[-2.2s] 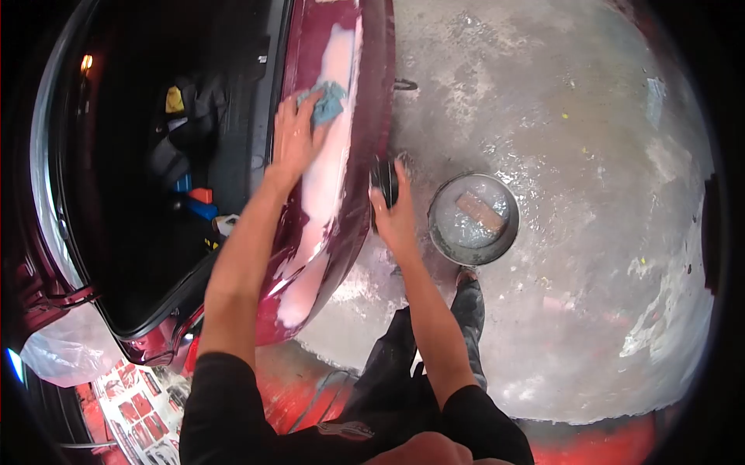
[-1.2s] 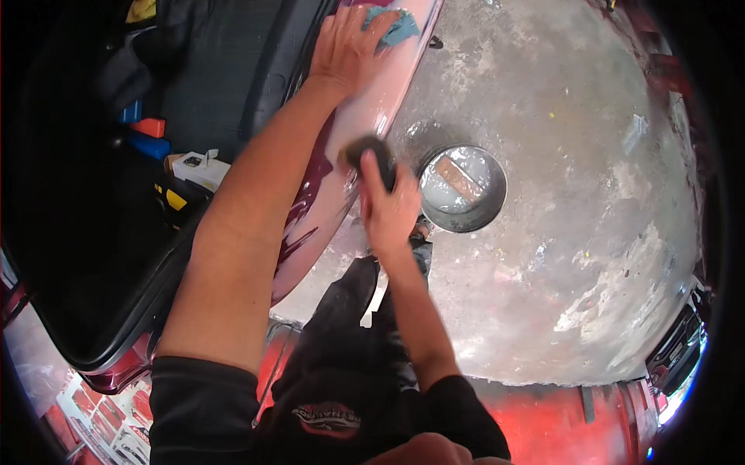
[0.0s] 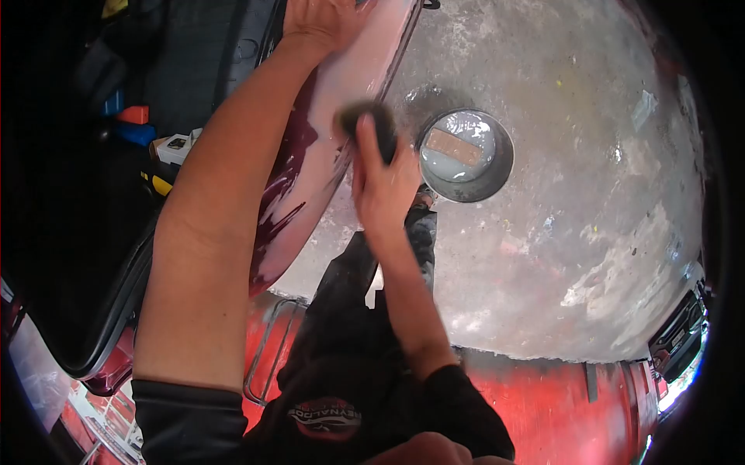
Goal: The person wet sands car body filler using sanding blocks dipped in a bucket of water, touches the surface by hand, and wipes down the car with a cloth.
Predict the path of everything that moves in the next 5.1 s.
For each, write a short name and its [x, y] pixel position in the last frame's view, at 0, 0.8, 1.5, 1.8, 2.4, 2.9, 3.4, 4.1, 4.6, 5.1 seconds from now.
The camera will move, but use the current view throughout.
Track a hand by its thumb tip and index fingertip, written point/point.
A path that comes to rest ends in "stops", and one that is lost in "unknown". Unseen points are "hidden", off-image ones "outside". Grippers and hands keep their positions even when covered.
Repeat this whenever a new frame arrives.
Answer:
black sanding block with sandpaper: [369, 130] [384, 143] [375, 117] [353, 174] [420, 77] [375, 187] [372, 141] [421, 18] [420, 22] [410, 37]
right hand: [360, 167]/[357, 134] [397, 164]/[352, 125] [364, 140]/[359, 108] [344, 189]/[340, 165] [413, 101]/[412, 50] [384, 202]/[345, 170] [345, 159]/[366, 128] [399, 37]/outside [398, 38]/outside [390, 51]/[413, 11]

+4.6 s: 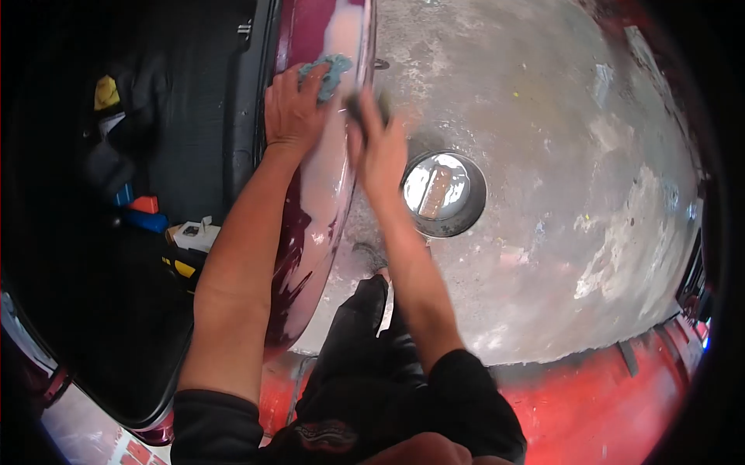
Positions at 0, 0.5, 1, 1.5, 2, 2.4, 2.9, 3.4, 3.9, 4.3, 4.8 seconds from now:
black sanding block with sandpaper: [367, 110] [362, 126] [369, 140] [367, 151] [365, 163] [378, 88] [379, 96] [371, 162] [362, 216] [358, 230] [354, 200]
right hand: [354, 127]/[363, 90] [350, 140]/[358, 106] [352, 156]/[372, 122] [347, 170]/[366, 138] [347, 181]/[365, 151] [361, 104]/[379, 75] [360, 117]/[380, 86] [356, 175]/[377, 145] [348, 215]/[376, 186] [340, 237]/[363, 207] [339, 214]/[357, 184]

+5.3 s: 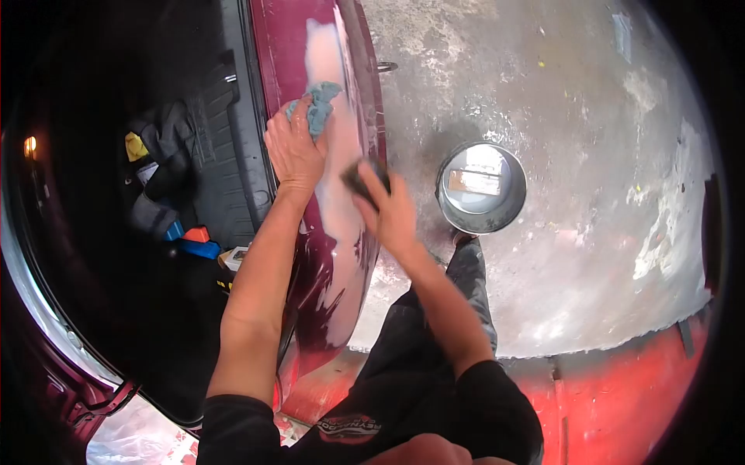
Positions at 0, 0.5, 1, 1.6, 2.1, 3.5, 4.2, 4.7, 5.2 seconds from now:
blue cloth: [317, 107] [319, 107] [319, 107] [319, 107] [320, 108] [320, 111] [349, 77] [370, 249] [439, 220]
black sanding block with sandpaper: [365, 180] [353, 73] [356, 48] outside [333, 8] [377, 216] [517, 130] [507, 161] [465, 176]
left hand: [321, 126]/[308, 95] [326, 123]/[311, 97] [325, 126]/[311, 97] [321, 124]/[311, 96] [321, 130]/[311, 97] [328, 122]/[310, 95] [350, 96]/[349, 64] [374, 267]/[371, 240] [444, 220]/[430, 214]
right hand: [357, 192]/[357, 158] [348, 91]/[345, 52] [346, 66]/[351, 30] [335, 20]/outside [327, 31]/outside [373, 240]/[370, 205] [516, 142]/[510, 110] [506, 173]/[499, 140] [474, 188]/[458, 166]

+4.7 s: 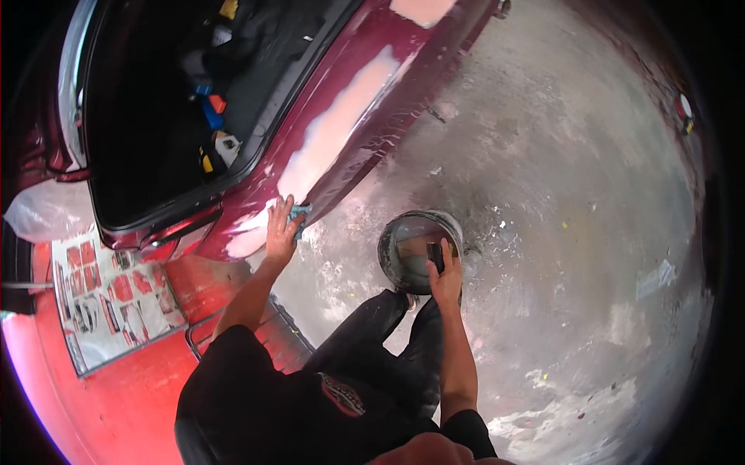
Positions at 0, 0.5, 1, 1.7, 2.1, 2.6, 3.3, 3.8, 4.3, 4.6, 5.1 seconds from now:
blue cloth: [299, 219] [370, 244] [384, 214] [404, 184] [405, 184] hidden hidden hidden hidden hidden hidden
black sanding block with sandpaper: [436, 256] [416, 236] [430, 213] [423, 207] [323, 187] [292, 214] [289, 220] [303, 195] [301, 208] [300, 214] [314, 197]
left hand: [293, 231]/[303, 214] [374, 247]/[369, 234] [392, 216]/[385, 210] [407, 193]/[400, 179] stops
right hand: [428, 261]/[446, 238] [413, 249]/[418, 224] [422, 213]/[425, 210] [417, 212]/[429, 195] [322, 190]/[320, 180] [295, 220]/[283, 210] [294, 225]/[279, 213] [305, 200]/[297, 188] [304, 213]/[293, 205] [306, 220]/[292, 212] [310, 202]/[309, 190]

